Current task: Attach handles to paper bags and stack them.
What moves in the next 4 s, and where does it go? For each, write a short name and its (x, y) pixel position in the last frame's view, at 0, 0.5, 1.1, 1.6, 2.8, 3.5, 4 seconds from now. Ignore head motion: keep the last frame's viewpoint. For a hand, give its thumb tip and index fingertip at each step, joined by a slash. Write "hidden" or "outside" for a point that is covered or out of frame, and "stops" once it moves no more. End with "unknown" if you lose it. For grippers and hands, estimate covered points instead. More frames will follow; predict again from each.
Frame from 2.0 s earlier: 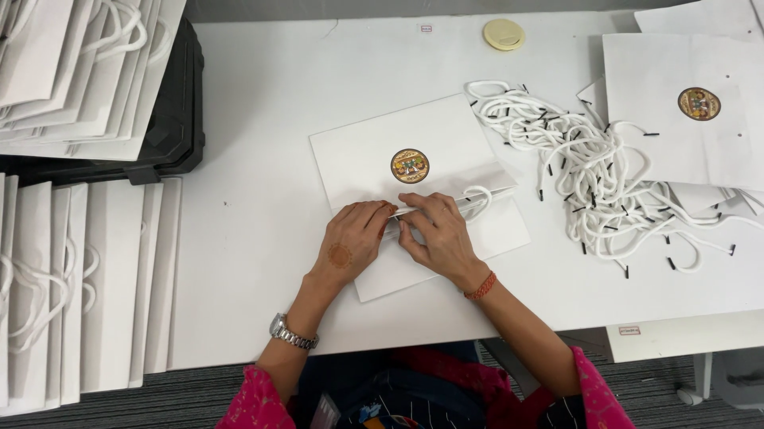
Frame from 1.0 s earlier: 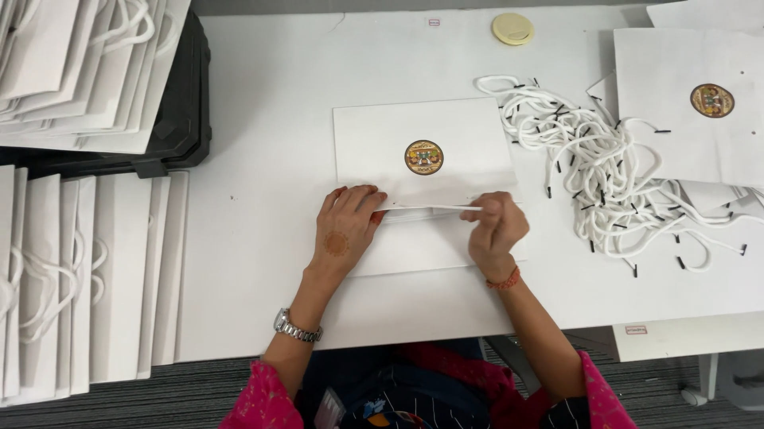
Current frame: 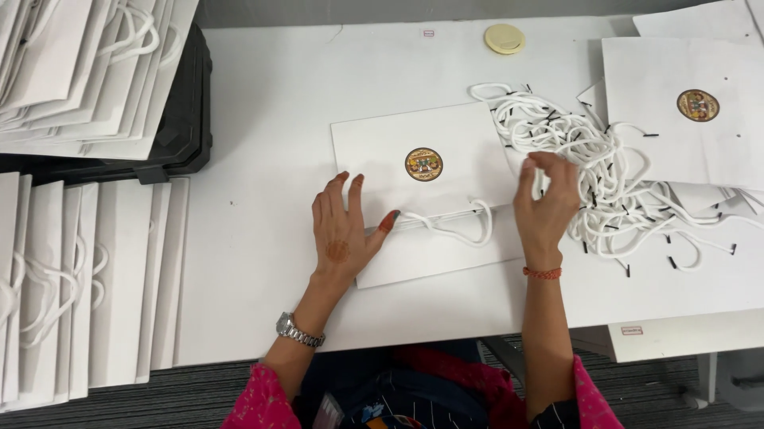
white paper bag with round logo: (427, 193) (430, 187) (412, 194) (406, 189) (403, 189) (395, 206) (397, 205)
white rope handle: (457, 236) (457, 236) (457, 236) (361, 171) (424, 187) stops
white rope handle: hidden (562, 194) (598, 264) (538, 307) (498, 287) (429, 238) hidden
left hand: (394, 212)/(358, 178) (407, 219)/(386, 197) (380, 228)/(374, 202) (333, 178)/(336, 165) (410, 190)/(402, 175) (420, 228)/(413, 204) (424, 228)/(429, 215)
right hand: (520, 165)/(524, 160) (549, 181)/(565, 175) (653, 303)/(658, 297) (613, 325)/(605, 303) (499, 229)/(491, 218) (442, 259)/(435, 245) (443, 254)/(435, 240)

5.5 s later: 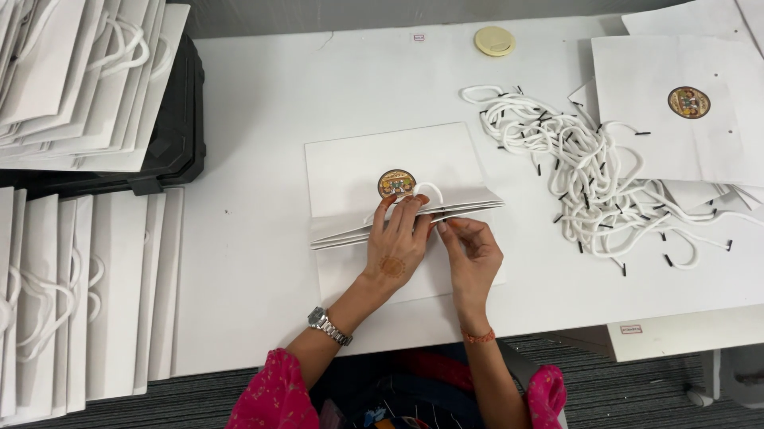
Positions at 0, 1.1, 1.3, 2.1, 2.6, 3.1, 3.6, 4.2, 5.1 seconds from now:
white paper bag with round logo: (401, 212) (403, 217) (399, 220) (411, 211) (409, 201) (414, 206) (422, 203) (421, 200) (414, 194)
white rope handle: (439, 223) hidden hidden (495, 252) (588, 265) (578, 262) (464, 263) (478, 254) (472, 242)
left hand: (428, 221)/(423, 214) (435, 233)/(444, 226) (428, 242)/(432, 239) (413, 229)/(405, 230) (413, 226)/(416, 218) (374, 224)/(388, 209) (374, 228)/(396, 216) (382, 233)/(394, 218) (382, 229)/(385, 224)
right hand: (444, 227)/(450, 222) (451, 241)/(454, 233) (447, 247)/(449, 240) (496, 248)/(494, 236) (751, 329)/(748, 315) (730, 320)/(725, 303) (449, 253)/(456, 254) (404, 244)/(407, 234) (412, 231)/(410, 219)

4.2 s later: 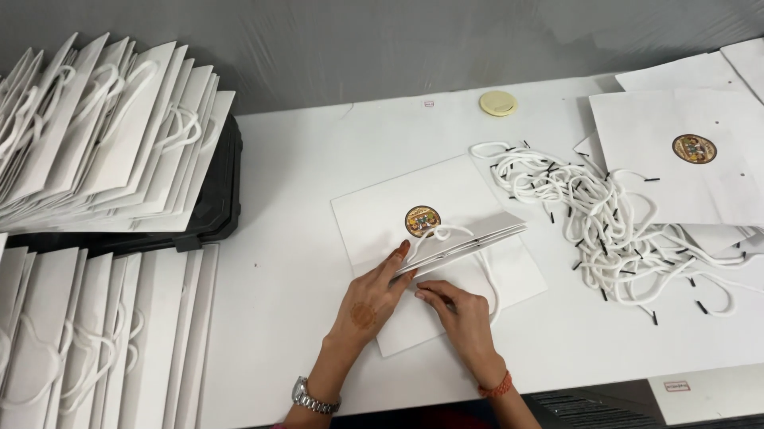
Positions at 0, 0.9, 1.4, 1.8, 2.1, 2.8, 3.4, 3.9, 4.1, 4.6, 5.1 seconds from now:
white rope handle: (495, 304) (488, 292) (484, 292) (479, 277) (480, 278) (482, 262) (477, 269) (482, 268) (480, 270) (480, 275) (483, 277)
left hand: (399, 283)/(411, 268) (399, 278)/(402, 274) (399, 275)/(401, 268) (406, 279)/(404, 271) (407, 278)/(405, 270) (408, 278)/(409, 271) (411, 271)/(404, 269) (416, 276)/(413, 269) (416, 271)/(416, 262) (406, 277)/(408, 270) (412, 275)/(411, 272)
right hand: (421, 294)/(423, 283) (428, 281)/(426, 269) (421, 278)/(423, 269) (424, 278)/(425, 272) (425, 278)/(426, 272) (429, 277)/(444, 263) (431, 274)/(430, 252) (431, 278)/(430, 252) (431, 279)/(427, 257) (425, 284)/(426, 261) (423, 284)/(427, 271)

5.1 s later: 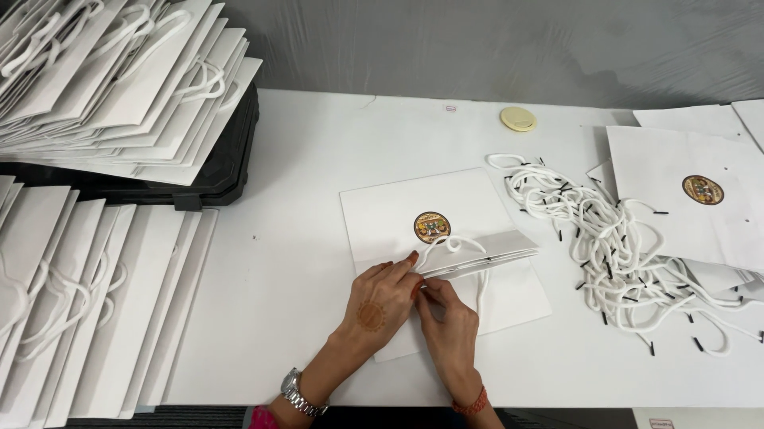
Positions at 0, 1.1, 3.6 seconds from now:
white rope handle: (480, 294) (464, 344) hidden
left hand: (411, 283)/(411, 280) (387, 265)/(360, 282) (190, 289)/(166, 219)
right hand: (419, 295)/(424, 283) (456, 355)/(458, 350) (549, 316)/(553, 308)

